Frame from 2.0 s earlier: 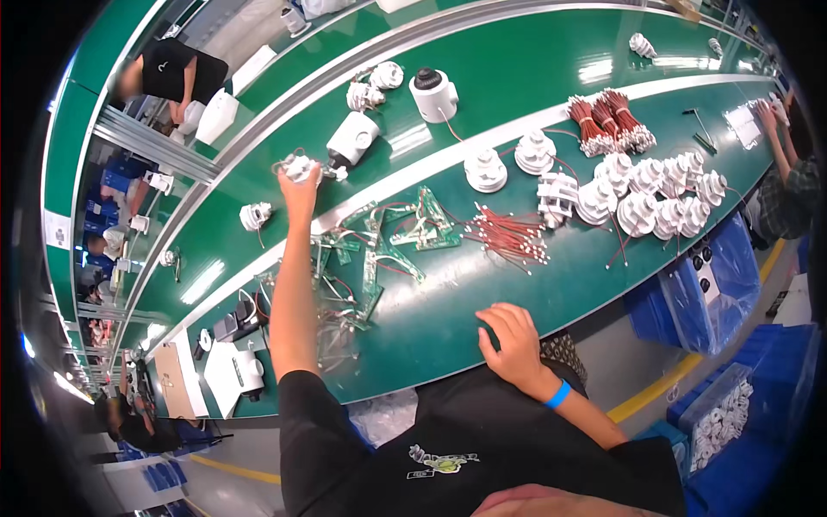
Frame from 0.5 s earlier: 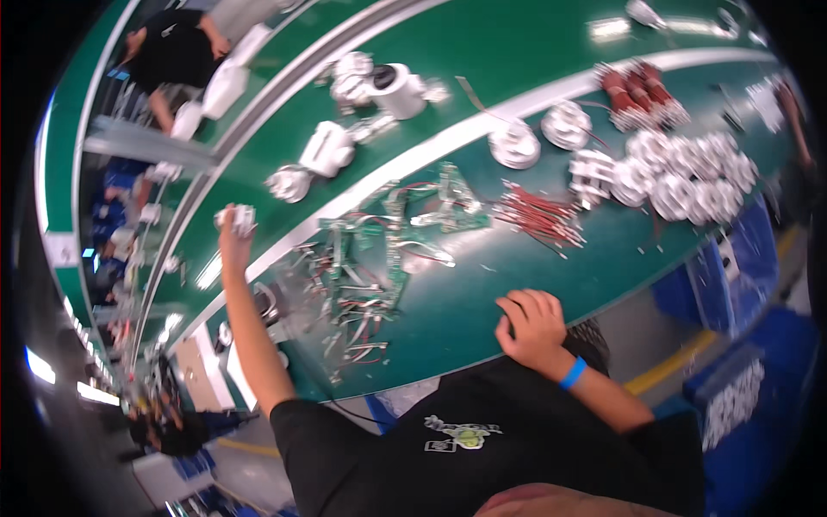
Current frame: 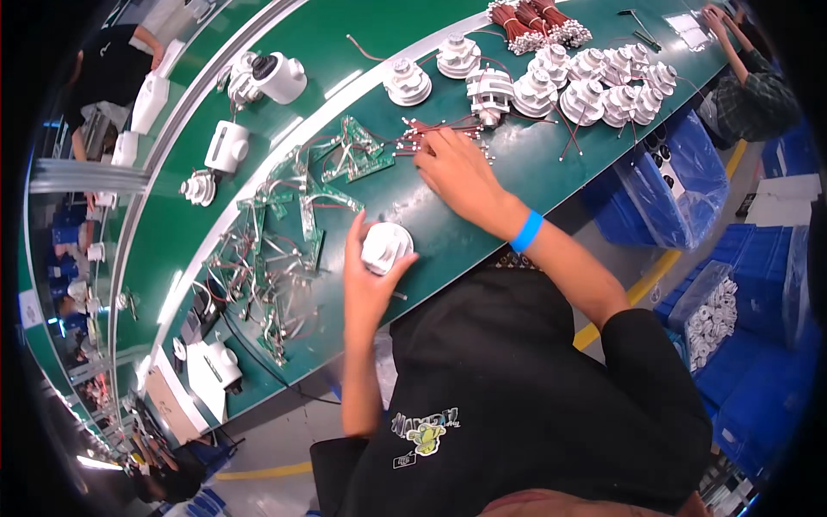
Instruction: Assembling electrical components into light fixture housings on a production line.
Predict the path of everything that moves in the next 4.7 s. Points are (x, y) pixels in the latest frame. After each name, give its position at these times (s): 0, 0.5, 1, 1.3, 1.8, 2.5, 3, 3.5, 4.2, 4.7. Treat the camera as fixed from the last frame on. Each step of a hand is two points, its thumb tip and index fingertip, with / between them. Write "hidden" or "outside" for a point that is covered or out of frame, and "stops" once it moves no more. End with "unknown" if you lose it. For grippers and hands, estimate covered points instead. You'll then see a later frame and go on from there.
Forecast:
white round housing: (386, 247) (395, 241) (393, 248) (394, 247) (396, 257) (396, 259) (399, 248) (420, 248) (425, 250) (427, 250)
red wire with white connectors: hidden hidden (417, 161) (426, 216) hidden hidden hidden hidden hidden (453, 237)
left hand: (416, 260)/(362, 214) (422, 261)/(353, 211) (375, 274)/(330, 227) (420, 268)/(366, 205) (418, 287)/(377, 213) (418, 288)/(375, 219) (426, 267)/(354, 208) (439, 272)/(365, 212) (444, 269)/(369, 215) (314, 258)/(302, 246)
right hand: (427, 170)/(425, 162) (425, 162)/(427, 156) (436, 158)/(433, 149) (422, 225)/(416, 214) (420, 255)/(417, 245) (420, 255)/(426, 250) (413, 246)/(419, 244) (416, 212)/(421, 193) (413, 195)/(403, 181) (445, 241)/(441, 230)

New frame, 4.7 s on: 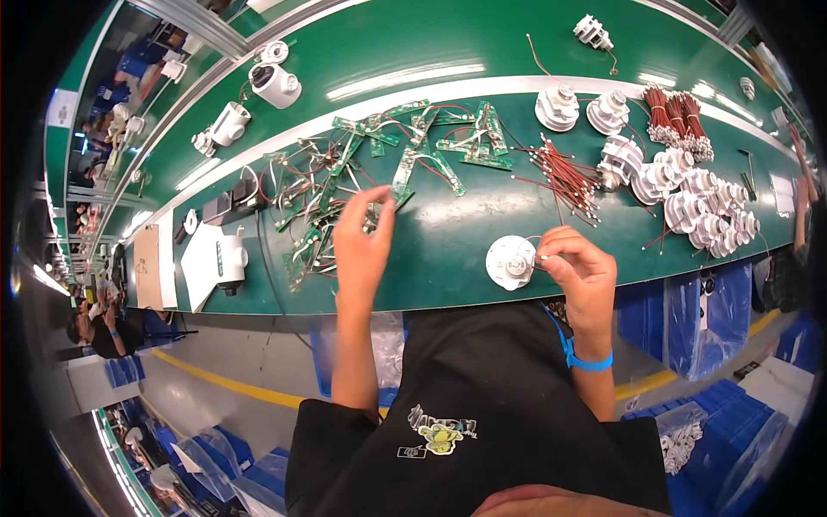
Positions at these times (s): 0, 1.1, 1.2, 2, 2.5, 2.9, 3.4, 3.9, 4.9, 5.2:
red wire with white connectors: (549, 268) (581, 273) stops
wired pair of green circuit boards: (366, 134) (374, 151) (372, 151) (390, 204) (427, 217) (413, 225) (414, 228) (408, 250) (452, 260) (454, 254)
left hand: (393, 209)/(386, 191) (382, 139)/(379, 124) (381, 136)/(378, 121) (362, 171)/(388, 140) (410, 181)/(418, 162) (418, 253)/(397, 230) (402, 236)/(396, 228) (365, 253)/(369, 225) (437, 248)/(457, 232) (440, 244)/(455, 226)
right hand: (537, 266)/(539, 255) (548, 255)/(548, 244) (551, 253)/(551, 241) (543, 254)/(547, 245) (491, 264)/(497, 256) (497, 260)/(500, 254) (491, 260)/(496, 253) (479, 257)/(482, 250) (468, 261)/(470, 252) (466, 251)/(468, 242)

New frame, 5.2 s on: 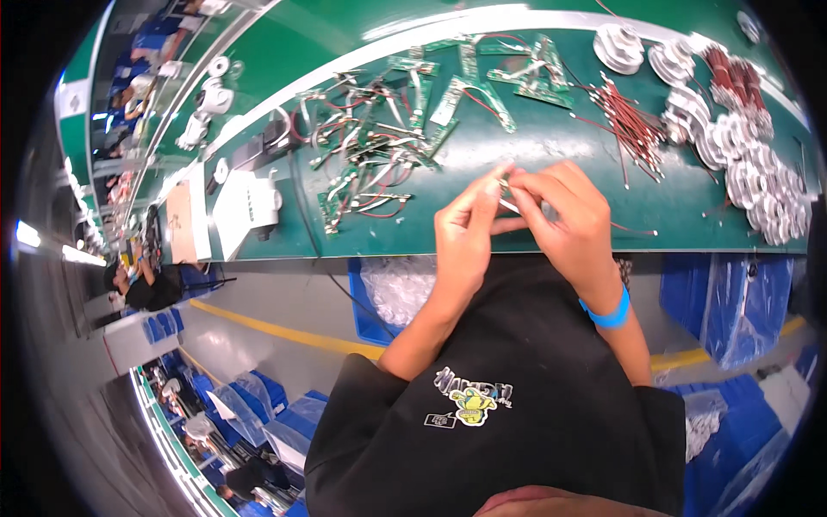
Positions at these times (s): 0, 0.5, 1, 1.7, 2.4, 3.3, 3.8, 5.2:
red wire with white connectors: (632, 230) (597, 223) (600, 218) (545, 209) (552, 215) (554, 217) (549, 216) hidden
wired pair of green circuit boards: (507, 196) (506, 221) (502, 223) (524, 237) (534, 240) (545, 236) (544, 233) (474, 13)
left hand: (490, 184)/(506, 165) (476, 176)/(499, 159) (470, 175)/(493, 158) (508, 190)/(542, 181) (522, 200)/(542, 185) (535, 212)/(549, 190) (537, 212)/(547, 183) (474, 7)/outside
right hand: (520, 194)/(523, 184) (617, 245)/(623, 220) (624, 220)/(625, 191) (549, 231)/(552, 221) (551, 227)/(560, 218) (569, 224)/(580, 220) (560, 226)/(571, 217) (590, 211)/(594, 204)

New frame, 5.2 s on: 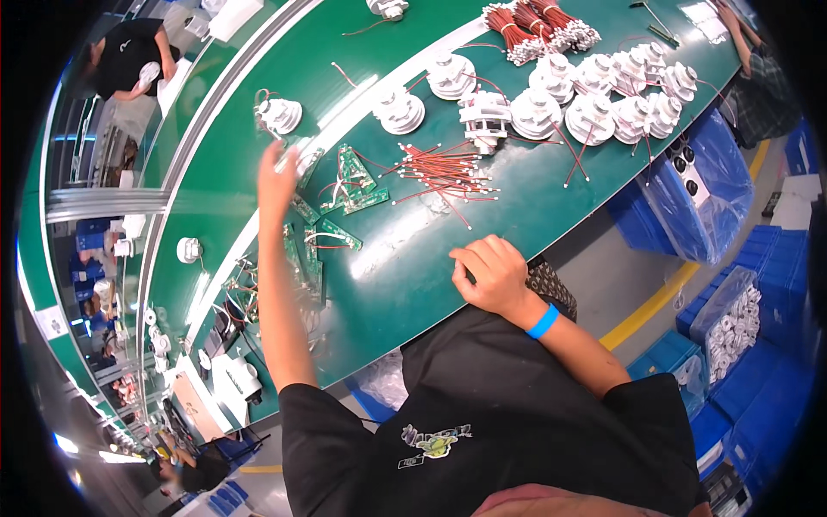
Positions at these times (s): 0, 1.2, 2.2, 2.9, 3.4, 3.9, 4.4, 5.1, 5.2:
white round housing: (399, 111) (414, 266) stops
wired pair of green circuit boards: (326, 242) (281, 293) (378, 318) (375, 327) (398, 298) (400, 297) (426, 316) (452, 319) (450, 318)
left hand: (294, 149)/(282, 141) (259, 272)/(274, 249) (372, 286)/(386, 272) (316, 324)/(363, 267) (436, 289)/(378, 250) (430, 301)/(379, 254) (436, 320)/(370, 274) (431, 337)/(414, 288) (423, 338)/(409, 289)
right hand: (462, 262)/(459, 256) (412, 298)/(410, 251) (477, 246)/(465, 223) (455, 251)/(445, 246) (437, 257)/(434, 254) (449, 253)/(451, 249) (422, 329)/(408, 287) (474, 315)/(460, 297) (480, 332)/(459, 304)

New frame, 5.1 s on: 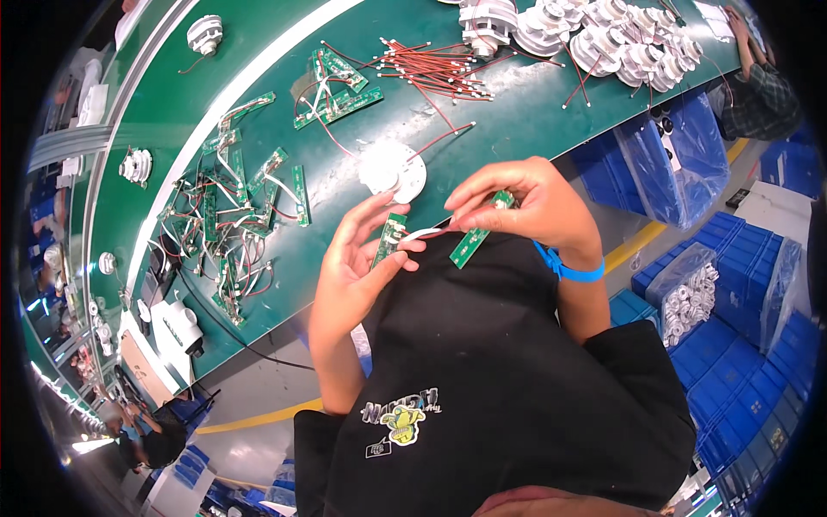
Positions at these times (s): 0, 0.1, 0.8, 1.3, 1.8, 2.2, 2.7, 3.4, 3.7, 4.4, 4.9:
wired pair of green circuit boards: (433, 235) (429, 235) (379, 246) (341, 235) (343, 232) (343, 226) (348, 228) (355, 225) (362, 221) (360, 232) (365, 223)
left hand: (408, 255)/(389, 194) (398, 256)/(382, 197) (351, 279)/(344, 216) (324, 250)/(322, 194) (332, 246)/(324, 193) (347, 244)/(323, 192) (355, 244)/(327, 204) (355, 243)/(331, 190) (338, 239)/(316, 196) (324, 248)/(316, 198) (326, 236)/(332, 191)
right hand: (468, 225)/(452, 203) (473, 248)/(448, 213) (317, 131)/(310, 130) (355, 218)/(346, 207) (357, 214)/(348, 202) (360, 234)/(351, 204) (357, 223)/(346, 210) (371, 217)/(367, 206) (415, 159)/(432, 164) (463, 111)/(449, 98) (431, 125)/(423, 107)

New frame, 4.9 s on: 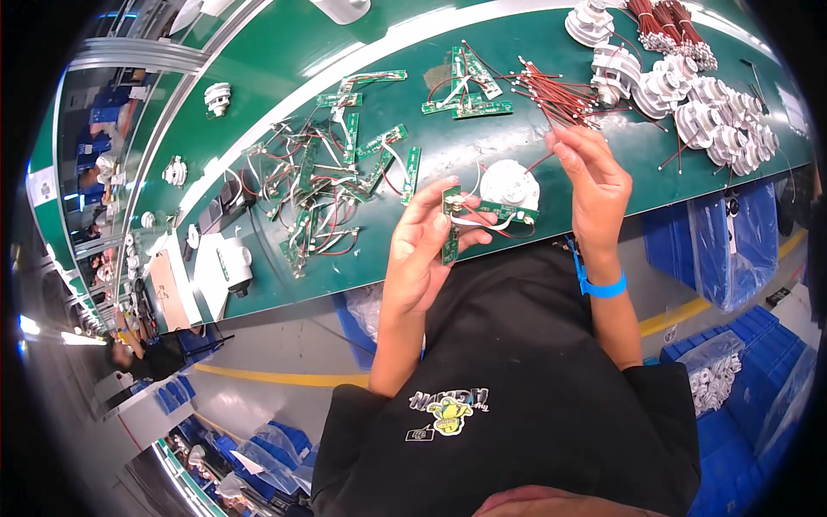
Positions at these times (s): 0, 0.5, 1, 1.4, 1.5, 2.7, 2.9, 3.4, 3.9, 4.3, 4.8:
white round housing: (509, 189) (509, 189) (509, 189) (509, 189) (509, 189) (509, 189) (509, 189) (469, 159) outside outside outside
white round housing: (217, 98) (217, 98) (217, 98) (217, 98) (217, 98) (217, 98) (217, 98) (217, 98) (217, 98) (217, 98) (136, 147)
wired pair of green circuit boards: (478, 217) (461, 221) (455, 221) (458, 221) (458, 221) (452, 218) (454, 213) (478, 111) outside outside outside
left hand: (441, 217)/(452, 179) (431, 197)/(446, 172) (430, 194)/(457, 171) (446, 203)/(454, 170) (448, 205)/(453, 170) (451, 197)/(456, 170) (449, 194)/(459, 168) (496, 192)/(447, 88) outside (177, 151)/(163, 154) (188, 172)/(169, 176)
right hand: (557, 150)/(555, 131) (499, 202)/(503, 185) (489, 209)/(495, 200) (488, 207)/(496, 197) (485, 208)/(494, 195) (484, 207)/(495, 201) (489, 205)/(498, 198) (586, 193)/(536, 160) (528, 205)/(518, 187) (575, 247)/(566, 231) (593, 253)/(592, 243)

